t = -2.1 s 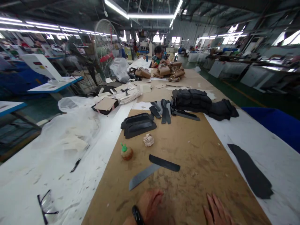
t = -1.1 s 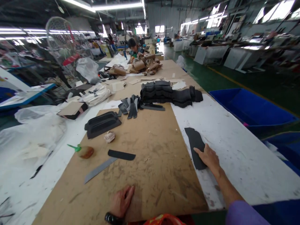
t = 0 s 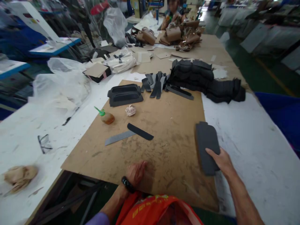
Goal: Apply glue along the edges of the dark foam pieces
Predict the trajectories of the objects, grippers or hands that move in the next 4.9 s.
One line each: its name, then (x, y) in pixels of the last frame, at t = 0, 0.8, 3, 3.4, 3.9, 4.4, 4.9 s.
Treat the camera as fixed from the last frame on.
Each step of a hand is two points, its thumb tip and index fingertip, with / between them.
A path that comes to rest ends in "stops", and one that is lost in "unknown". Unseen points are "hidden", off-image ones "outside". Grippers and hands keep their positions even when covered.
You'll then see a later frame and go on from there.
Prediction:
thin stack of dark foam pieces: (208, 148) (184, 150) (184, 137) (154, 147) (129, 154) (128, 151) (128, 155)
dark foam piece: hidden hidden hidden hidden (130, 137) (135, 127) (135, 127)
left hand: (146, 162)/(146, 170) (132, 138)/(135, 132) (166, 125)/(164, 127) (151, 136)/(154, 134) (124, 144)/(128, 139) (123, 144)/(126, 142) (123, 150)/(127, 145)
right hand: (208, 149)/(211, 147) (184, 149)/(187, 149) (182, 142)/(181, 141) (157, 146)/(160, 142) (143, 136)/(144, 138) (135, 145)/(138, 142) (144, 139)/(146, 140)

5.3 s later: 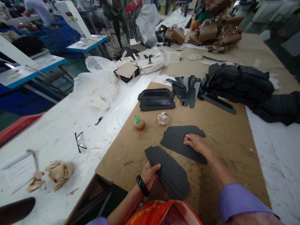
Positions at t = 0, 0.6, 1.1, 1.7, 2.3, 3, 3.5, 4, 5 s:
thin stack of dark foam pieces: (169, 171) (169, 170) (168, 172) (152, 176) (154, 174) (146, 182) (166, 195) (168, 197) (170, 198)
dark foam piece: (186, 131) (185, 130) (189, 126) stops
dark foam piece: (183, 147) (180, 151) (180, 151) (180, 151) (180, 151) (180, 151) (180, 151) (182, 142) (184, 132)
dark foam piece: hidden hidden hidden (186, 174) (181, 157) (181, 157) (181, 157) (181, 157) (182, 149)
left hand: (162, 164)/(161, 159) (160, 164)/(161, 158) (161, 163)/(161, 156) (147, 169)/(146, 163) (148, 166)/(147, 162) (142, 175)/(141, 169) (147, 189)/(141, 202) (158, 196)/(163, 189) (157, 201)/(162, 192)
right hand: (186, 143)/(186, 144) (185, 138)/(182, 131) (175, 165)/(175, 160) (190, 167)/(190, 168) (178, 163)/(178, 158) (181, 179)/(182, 174) (178, 194)/(174, 190) (186, 141)/(186, 134) (183, 151)/(189, 140)

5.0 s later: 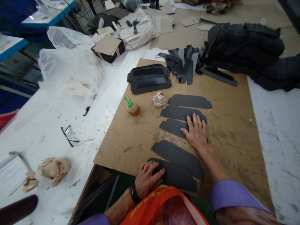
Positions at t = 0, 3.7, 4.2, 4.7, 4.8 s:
thin stack of dark foam pieces: (172, 175) hidden (168, 162) stops
thick stack of dark foam pieces: hidden outside (296, 93) (278, 144) (254, 145)
right hand: (182, 131)/(188, 119) (294, 74)/outside unknown

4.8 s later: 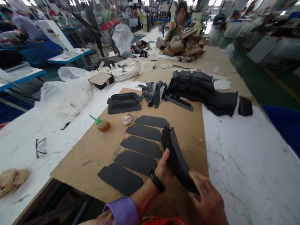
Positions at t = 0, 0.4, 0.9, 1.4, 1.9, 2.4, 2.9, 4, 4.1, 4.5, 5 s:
thick stack of dark foam pieces: (178, 160) (169, 161) (171, 170) (168, 170) (157, 156) (163, 154) (167, 158) (155, 158) (155, 158) (159, 161) (160, 167)
left hand: (169, 148)/(180, 150) (167, 158)/(175, 157) (168, 167)/(177, 165) (163, 161)/(173, 162) (154, 150)/(164, 148) (159, 148)/(168, 146) (165, 152)/(173, 151) (150, 152)/(159, 147) (150, 153)/(159, 147) (155, 156)/(165, 151) (158, 163)/(166, 161)
right hand: (193, 189)/(189, 175) (182, 203)/(178, 186) (176, 167)/(179, 160) (173, 161)/(179, 163) (196, 137)/(200, 141) (194, 137)/(196, 141) (172, 161)/(172, 151) (193, 155)/(197, 159) (192, 154)/(196, 158) (177, 163)/(177, 161) (171, 174)/(175, 176)

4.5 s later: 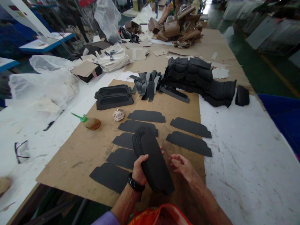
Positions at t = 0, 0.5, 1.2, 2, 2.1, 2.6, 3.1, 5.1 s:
thick stack of dark foam pieces: (153, 160) (154, 166) (123, 170) (130, 182) (134, 184) (132, 196) (116, 194) (125, 187)
dark foam piece: hidden hidden (203, 172) (183, 169) stops
dark foam piece: hidden hidden hidden hidden hidden hidden (170, 203) (185, 195)
left hand: (148, 155)/(159, 148) (152, 162)/(161, 159) (118, 166)/(133, 156) (126, 179)/(141, 169) (131, 183)/(146, 173) (128, 188)/(141, 187) (112, 183)/(128, 175) (122, 182)/(139, 174)
right hand: (172, 160)/(172, 157) (166, 171)/(170, 173) (193, 178)/(199, 179) (159, 186)/(161, 181) (146, 191)/(150, 184) (145, 190)/(151, 194) (175, 201)/(180, 207) (142, 202)/(148, 197)

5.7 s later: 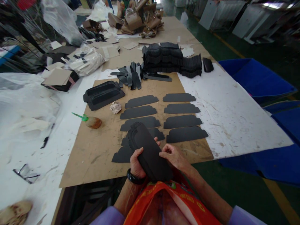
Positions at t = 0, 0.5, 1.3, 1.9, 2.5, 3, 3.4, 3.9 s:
thick stack of dark foam pieces: (149, 152) (143, 147) (139, 144) (163, 143) (213, 132) (222, 136) (215, 143) (213, 143)
dark foam piece: hidden (188, 144) (190, 152) (194, 151) stops
left hand: (143, 148)/(155, 140) (135, 144)/(147, 134) (132, 142)/(142, 133) (160, 141)/(168, 137) (215, 130)/(216, 130) (226, 133)/(220, 129) (219, 141)/(212, 135) (220, 140)/(214, 134)
right hand: (160, 155)/(164, 155) (191, 151)/(194, 153) (187, 158)/(190, 163) (171, 153)/(164, 141) (227, 143)/(211, 133) (235, 142)/(219, 139) (228, 147)/(216, 146) (220, 141)/(216, 137)

